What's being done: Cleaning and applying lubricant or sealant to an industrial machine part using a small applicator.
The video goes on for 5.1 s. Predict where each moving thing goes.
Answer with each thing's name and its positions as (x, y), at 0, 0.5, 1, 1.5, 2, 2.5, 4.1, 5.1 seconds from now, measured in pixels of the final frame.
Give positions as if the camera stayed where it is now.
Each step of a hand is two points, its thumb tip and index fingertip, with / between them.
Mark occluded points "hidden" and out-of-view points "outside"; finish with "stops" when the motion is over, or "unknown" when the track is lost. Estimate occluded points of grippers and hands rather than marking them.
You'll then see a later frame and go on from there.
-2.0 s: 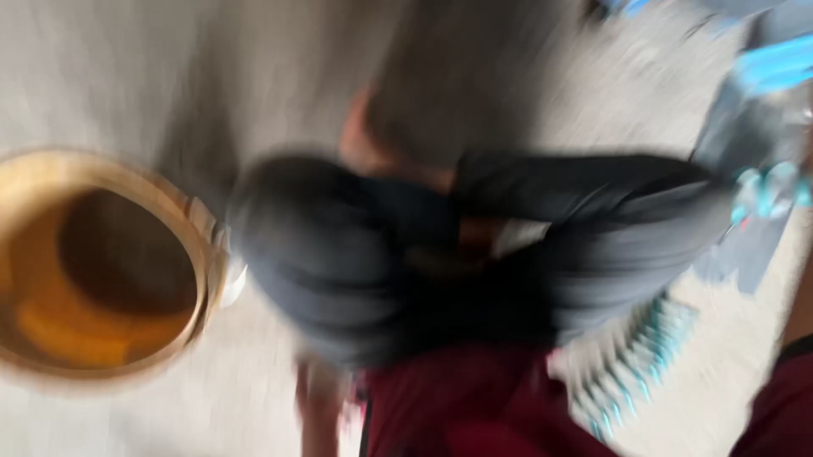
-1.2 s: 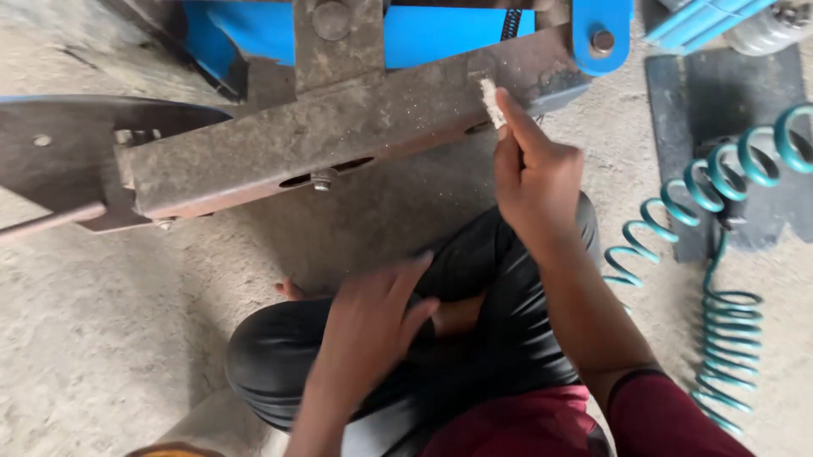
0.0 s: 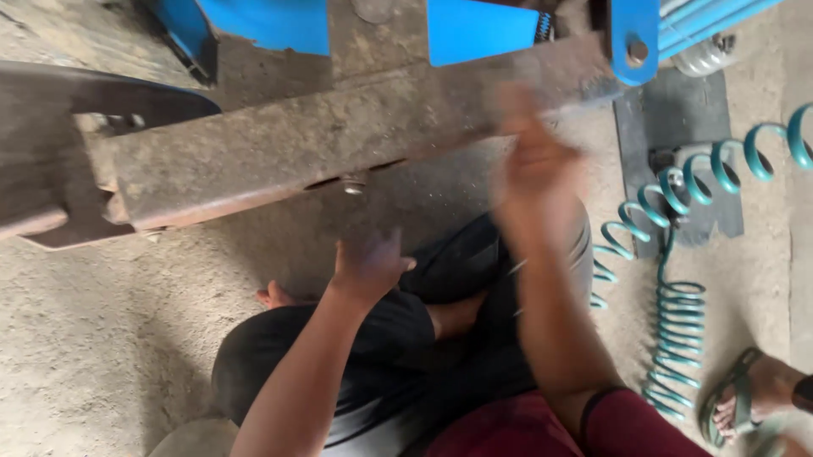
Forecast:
small flat metal scraper: (506, 99) (597, 61) (622, 47) (513, 98) (399, 117) (437, 105) hidden (307, 140)
yellow-stained plastic bucket: (193, 442) (193, 442) (193, 442) (193, 442) (193, 442) (193, 442) outside (26, 390)
left hand: (408, 269)/(390, 240) (415, 266)/(396, 236) (410, 262)/(389, 229) (411, 260)/(392, 242) (405, 254)/(392, 229) (406, 251)/(394, 235) outside (26, 443)/(13, 449)
right hand: (543, 128)/(540, 81) (624, 109)/(621, 59) (634, 114)/(610, 63) (517, 145)/(512, 91) (415, 153)/(404, 106) (450, 126)/(440, 83) (465, 128)/(461, 137) (317, 135)/(280, 135)

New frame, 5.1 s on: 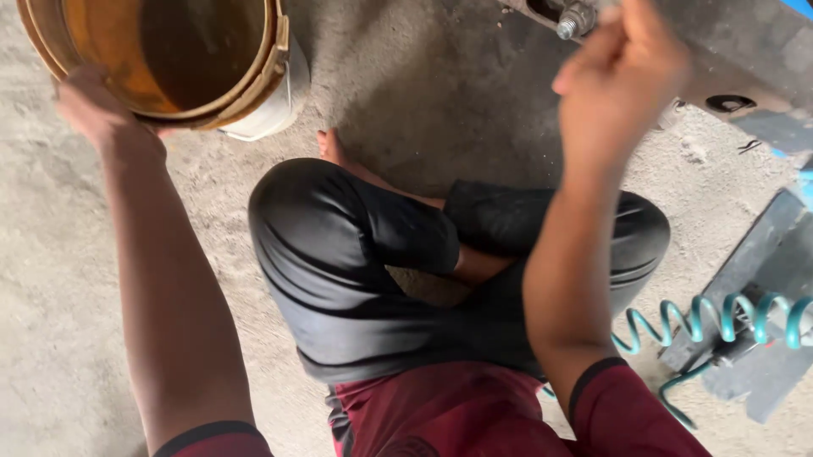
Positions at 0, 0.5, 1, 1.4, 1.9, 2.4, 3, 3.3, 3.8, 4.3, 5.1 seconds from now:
small flat metal scraper: (610, 13) (753, 56) (747, 49) (735, 64) outside (687, 3) outside outside (752, 24) (729, 49) (767, 86)
yellow-stained plastic bucket: (163, 44) outside stops
left hand: (122, 84)/(111, 78) (535, 224)/(545, 185) (515, 211)/(501, 193) (497, 216)/(484, 196) (489, 221)/(478, 206) (495, 221)/(480, 209) (495, 226)/(475, 220) (486, 224)/(471, 211) (490, 222)/(481, 206) (481, 211)/(472, 187) (475, 208)/(465, 184)
right hand: (618, 16)/outside (745, 87)/(766, 37) (720, 65)/(736, 12) (718, 81)/(735, 29) (687, 49)/outside (697, 50)/outside (684, 44)/outside (649, 38)/outside (736, 61)/(754, 20) (702, 73)/(725, 21) (752, 118)/(784, 75)

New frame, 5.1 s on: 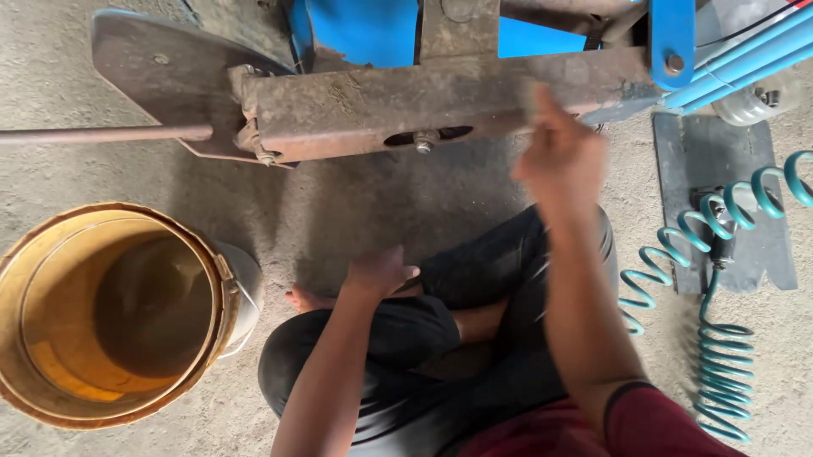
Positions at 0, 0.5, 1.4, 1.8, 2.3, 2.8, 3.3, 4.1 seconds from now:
small flat metal scraper: (531, 99) (550, 102) (456, 110) (322, 94) (315, 87) (404, 79) (342, 98) (279, 94)
left hand: (421, 273)/(404, 258) (418, 269)/(401, 258) (421, 258)/(403, 249) (430, 260)/(415, 243) (425, 261)/(407, 249) (425, 258)/(407, 248) (427, 259)/(410, 247) (428, 253)/(415, 239)
right hand: (539, 121)/(535, 87) (540, 119)/(544, 88) (450, 136)/(439, 93) (347, 124)/(333, 84) (343, 115)/(324, 75) (407, 108)/(382, 62) (340, 143)/(307, 88) (295, 118)/(279, 76)

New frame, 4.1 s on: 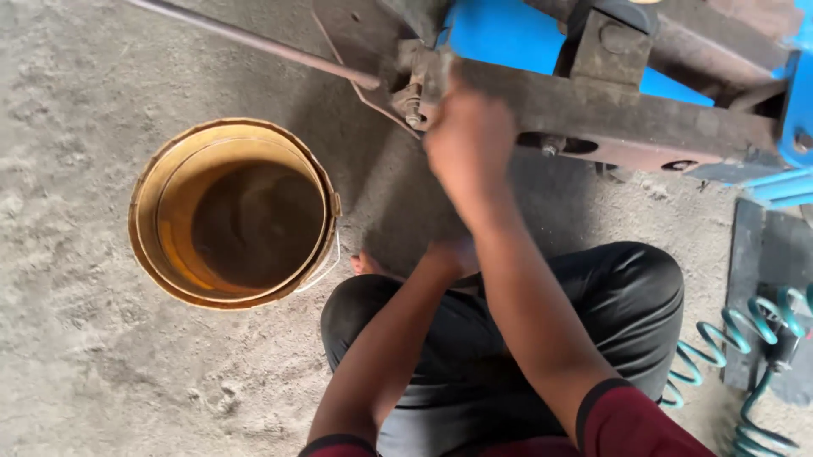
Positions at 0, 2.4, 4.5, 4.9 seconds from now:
small flat metal scraper: (440, 74) (707, 163) (542, 105) (554, 110)
left hand: (495, 261)/(481, 246) outside/(586, 20) (410, 32)/(395, 8) (365, 165)/(346, 134)
right hand: (445, 98)/(446, 58) (719, 192)/(735, 169) (562, 129)/(563, 100) (568, 132)/(567, 108)

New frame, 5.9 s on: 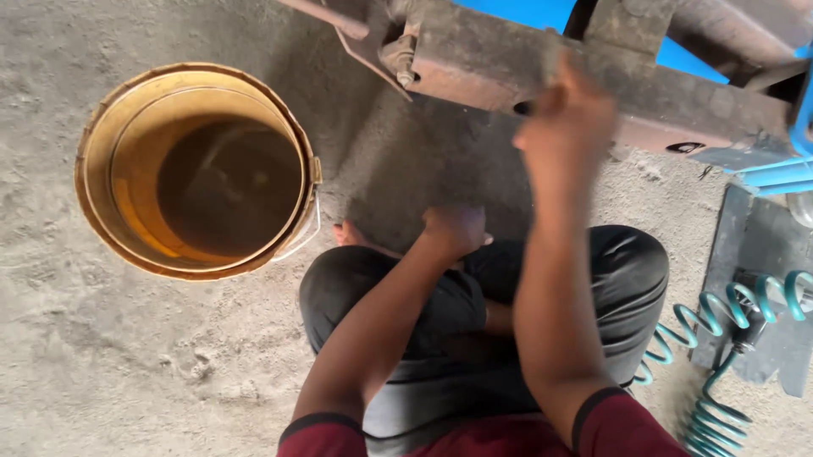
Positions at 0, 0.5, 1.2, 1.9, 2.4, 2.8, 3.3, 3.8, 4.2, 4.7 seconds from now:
small flat metal scraper: (553, 61) (438, 22) outside outside outside outside outside outside outside outside
right hand: (528, 76)/(518, 45) (453, 68)/(453, 20) outside outside outside outside outside outside outside outside

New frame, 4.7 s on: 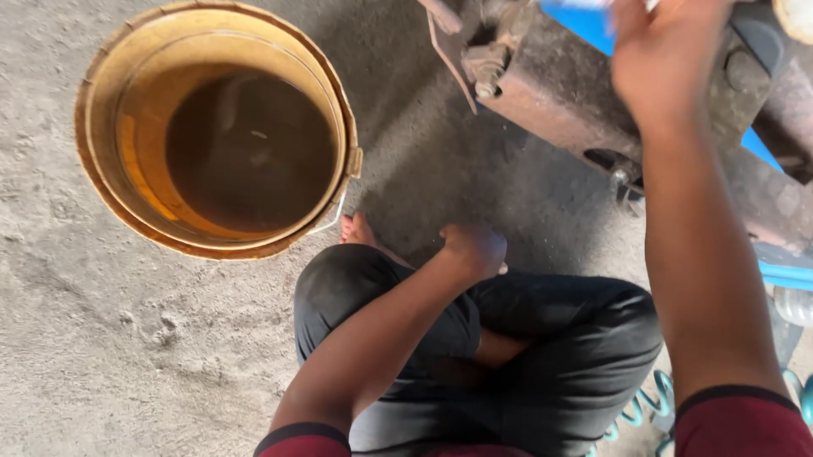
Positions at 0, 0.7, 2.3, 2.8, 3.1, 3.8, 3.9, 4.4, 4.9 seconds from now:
small flat metal scraper: (578, 4) (555, 7) hidden (517, 35) (527, 43) (567, 75) (555, 80) (774, 243) (789, 227)
right hand: outside (595, 6)/(601, 17) unknown

